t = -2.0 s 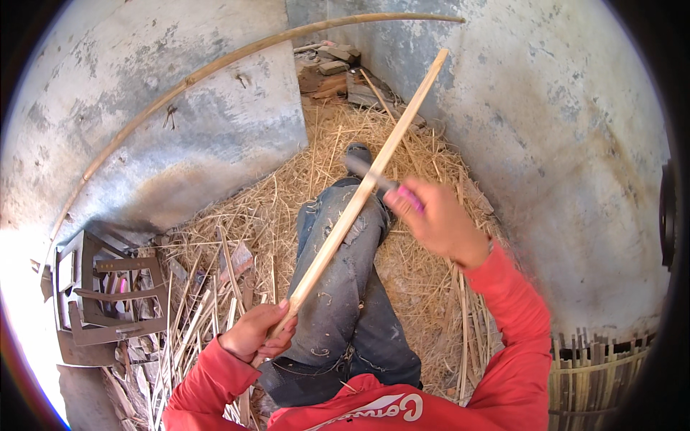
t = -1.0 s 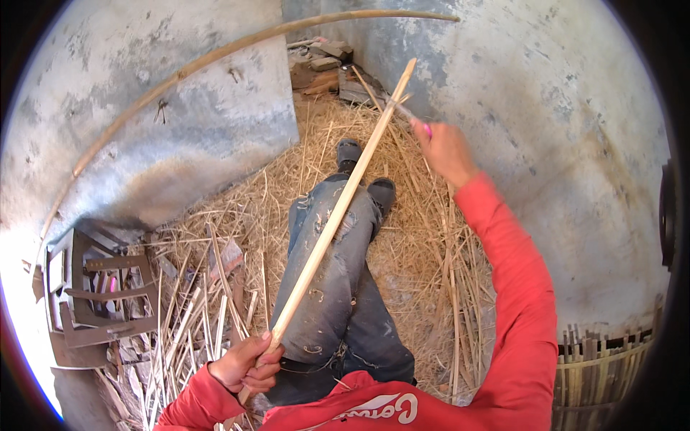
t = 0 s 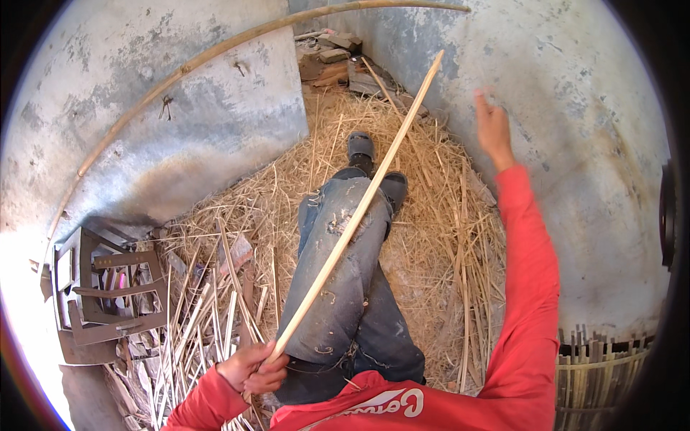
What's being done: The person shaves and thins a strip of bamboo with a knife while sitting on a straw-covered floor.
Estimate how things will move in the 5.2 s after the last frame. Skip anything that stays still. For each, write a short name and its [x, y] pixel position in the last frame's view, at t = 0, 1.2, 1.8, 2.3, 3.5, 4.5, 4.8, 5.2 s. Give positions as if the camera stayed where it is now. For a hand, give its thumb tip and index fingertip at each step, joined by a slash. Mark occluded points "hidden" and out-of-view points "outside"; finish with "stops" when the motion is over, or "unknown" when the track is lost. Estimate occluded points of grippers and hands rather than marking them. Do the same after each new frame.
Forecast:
pale flat bamboo strip: [347, 235] [338, 245] [331, 243] [339, 236] [343, 236] [336, 238] stops
knife with pink handle: [483, 99] [437, 107] [350, 221] [461, 79] [379, 196] [392, 175] [394, 174] [397, 152]
left hand: [271, 339]/[258, 370] [263, 348]/[251, 379] [264, 332]/[251, 363] [258, 343]/[246, 372] [258, 350]/[253, 379] [252, 356]/[244, 385] stops
right hand: [473, 94]/[478, 126] [429, 106]/[448, 134] [350, 217]/[386, 224] [458, 79]/[473, 111] [379, 192]/[406, 194] [393, 169]/[412, 178] [398, 166]/[417, 177] [402, 145]/[420, 153]

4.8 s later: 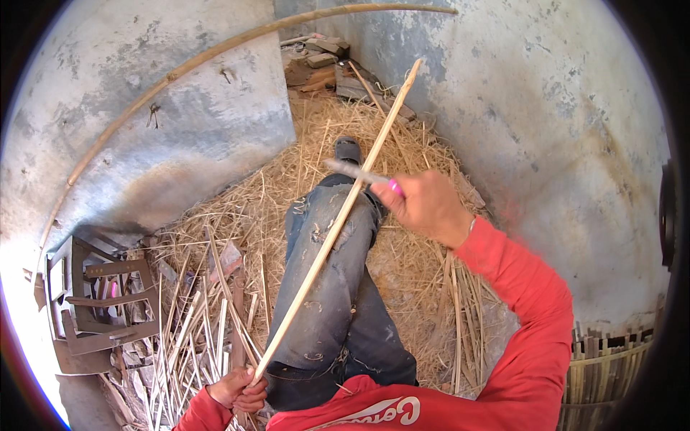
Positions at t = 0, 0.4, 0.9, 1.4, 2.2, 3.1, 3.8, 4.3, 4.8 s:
pale flat bamboo strip: [328, 244] [326, 242] [331, 243] [331, 237] [332, 238] [324, 241] [330, 236] [342, 227] [338, 238]
knife with pink handle: [383, 181] [385, 158] [482, 60] [434, 100] [323, 276] [407, 103] [328, 246] [412, 97] [401, 146]
left hand: [247, 364]/[240, 393] [246, 365]/[239, 392] [242, 368]/[236, 393] [244, 343]/[251, 370] [290, 303]/[284, 337] [248, 337]/[243, 370] [280, 306]/[280, 343] [279, 306]/[278, 341] [279, 314]/[280, 350]
right hand: [386, 172]/[406, 183] [390, 151]/[409, 158] [480, 62]/[480, 90] [437, 97]/[442, 112] [330, 271]/[352, 272] [410, 100]/[422, 121] [328, 253]/[355, 259] [408, 102]/[422, 127] [405, 145]/[419, 169]

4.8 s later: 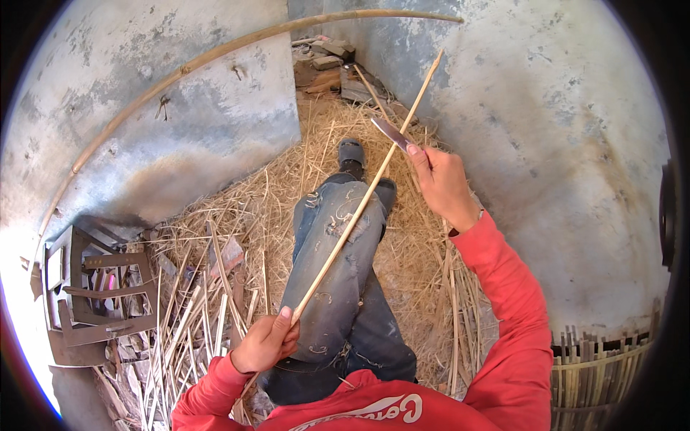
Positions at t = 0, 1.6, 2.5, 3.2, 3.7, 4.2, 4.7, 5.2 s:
pale flat bamboo strip: [346, 233] [342, 222] [343, 230] [339, 220] [331, 227] [344, 221] [346, 218] [340, 227]
knife with pink handle: [409, 147] [349, 216] [341, 261] [392, 139] [386, 130] [332, 241] [434, 105] [404, 141]
left hand: [287, 305]/[285, 341] [293, 286]/[293, 325] [311, 263]/[310, 304] [265, 320]/[266, 351] [251, 330]/[250, 361] [273, 300]/[269, 336] [268, 307]/[266, 337] [268, 310]/[261, 346]
right hand: [412, 146]/[424, 169] [359, 203]/[382, 220] [350, 255]/[373, 266] [390, 142]/[408, 163] [392, 128]/[406, 149] [331, 248]/[358, 255] [436, 109]/[445, 130] [406, 144]/[417, 165]

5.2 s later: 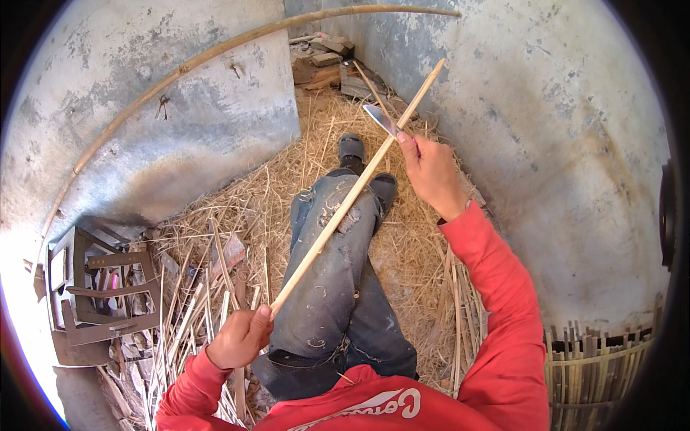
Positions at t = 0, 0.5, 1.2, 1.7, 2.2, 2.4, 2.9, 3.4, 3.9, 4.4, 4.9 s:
pale flat bamboo strip: [335, 221] [340, 218] [335, 222] [334, 223] [343, 208] [341, 212] [339, 213] [335, 212] [340, 213] [346, 208] [340, 217]
knife with pink handle: [398, 134] [377, 185] [339, 235] [326, 269] [434, 94] [427, 97] [325, 255] [398, 119] [314, 278] [436, 81] [363, 196]
left hand: [264, 304]/[259, 341] [269, 302]/[264, 337] [294, 273]/[298, 313] [292, 273]/[297, 315] [256, 313]/[262, 343] [251, 316]/[255, 339] [272, 298]/[276, 332] [266, 297]/[267, 333] [284, 289]/[286, 325] [274, 308]/[270, 337] [287, 306]/[283, 333]
right hand: [400, 136]/[412, 157] [381, 191]/[396, 210] [345, 231]/[367, 245] [334, 259]/[357, 268] [434, 97]/[433, 82] [429, 103]/[424, 85] [339, 255]/[316, 228] [399, 125]/[393, 106] [335, 280]/[310, 253] [433, 87]/[430, 71] [371, 208]/[362, 181]

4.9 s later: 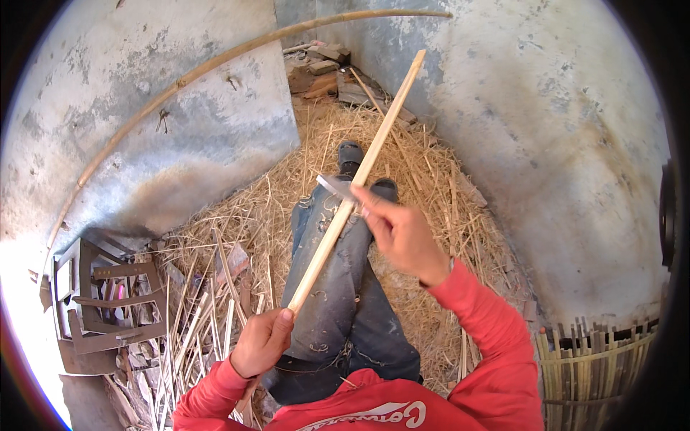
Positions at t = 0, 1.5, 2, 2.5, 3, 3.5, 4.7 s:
pale flat bamboo strip: [337, 223] [337, 225] [340, 216] [336, 215] [347, 185] [322, 181] [332, 200]
knife with pink handle: [358, 201] [474, 219] [639, 281] [631, 259] [392, 211] [411, 249] [419, 94]
left hand: [288, 311]/[285, 337] [310, 297]/[317, 310] [309, 295]/[316, 309] [308, 292]/[316, 306] [324, 262]/[333, 272] [313, 244]/[320, 254] [267, 312]/[259, 324]
right hand: [366, 213]/[356, 187] [443, 252]/[450, 182] [600, 350]/[647, 204] [609, 375]/[650, 196] [349, 235]/[365, 219] [374, 262]/[386, 270] [415, 96]/[421, 116]

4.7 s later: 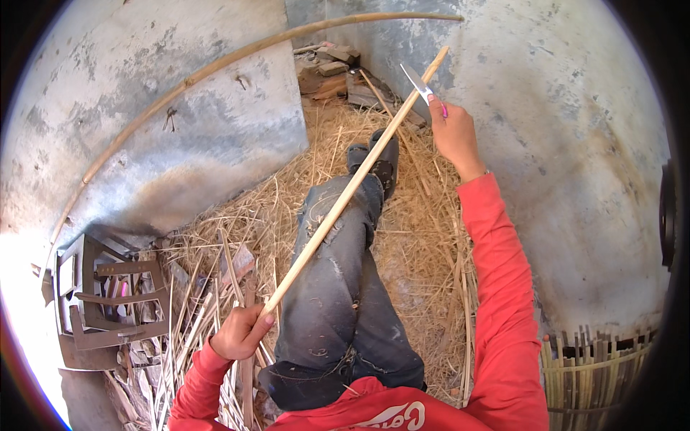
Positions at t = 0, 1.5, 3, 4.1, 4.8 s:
pale flat bamboo strip: [341, 205] [329, 219] [332, 232] [336, 227] [346, 207]
knife with pink handle: [430, 98] [356, 211] [367, 177] [320, 262] [422, 117]
left hand: [272, 317]/[264, 329] [280, 297]/[275, 325] [303, 301]/[297, 315] [313, 292]/[306, 309] [285, 313]/[267, 313]
right hand: [426, 100]/[432, 121] [357, 211]/[375, 233] [370, 196]/[359, 176] [342, 277]/[343, 280] [423, 125]/[418, 105]

